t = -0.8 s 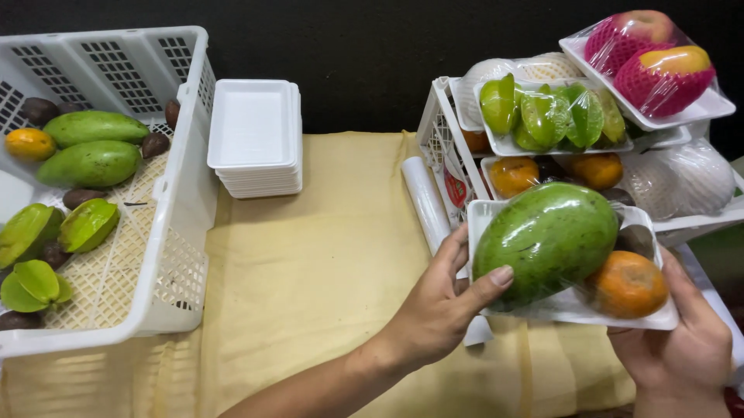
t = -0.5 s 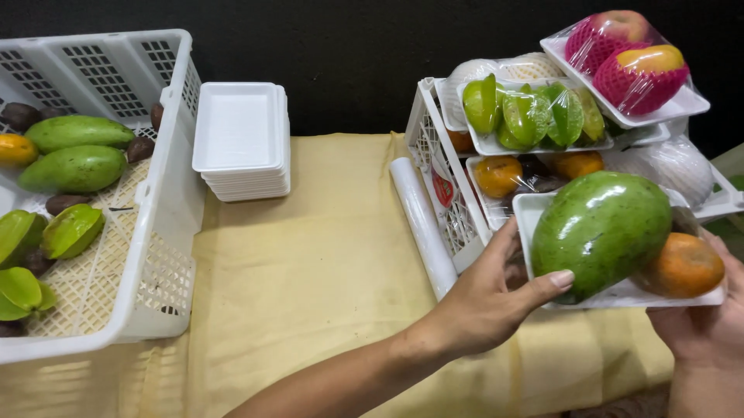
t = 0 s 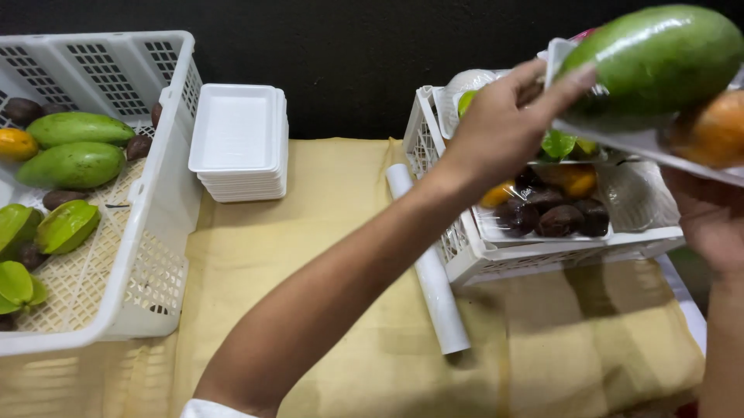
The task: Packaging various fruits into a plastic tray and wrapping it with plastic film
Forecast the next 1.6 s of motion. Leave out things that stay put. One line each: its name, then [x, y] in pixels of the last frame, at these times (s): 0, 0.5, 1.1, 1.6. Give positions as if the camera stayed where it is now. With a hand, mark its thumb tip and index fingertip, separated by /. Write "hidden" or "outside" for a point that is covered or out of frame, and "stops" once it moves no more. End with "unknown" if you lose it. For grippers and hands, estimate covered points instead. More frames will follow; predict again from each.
plastic-wrapped tray with green mango, orange and brown fruit: [657, 93] [569, 57] [566, 73] [558, 71]
left hand: [583, 73]/[589, 82] outside/[516, 5] [534, 19]/[482, 16] [538, 27]/[477, 21]
right hand: outside/[724, 99] [598, 103]/[626, 93] [579, 118]/[622, 109] [598, 108]/[633, 98]

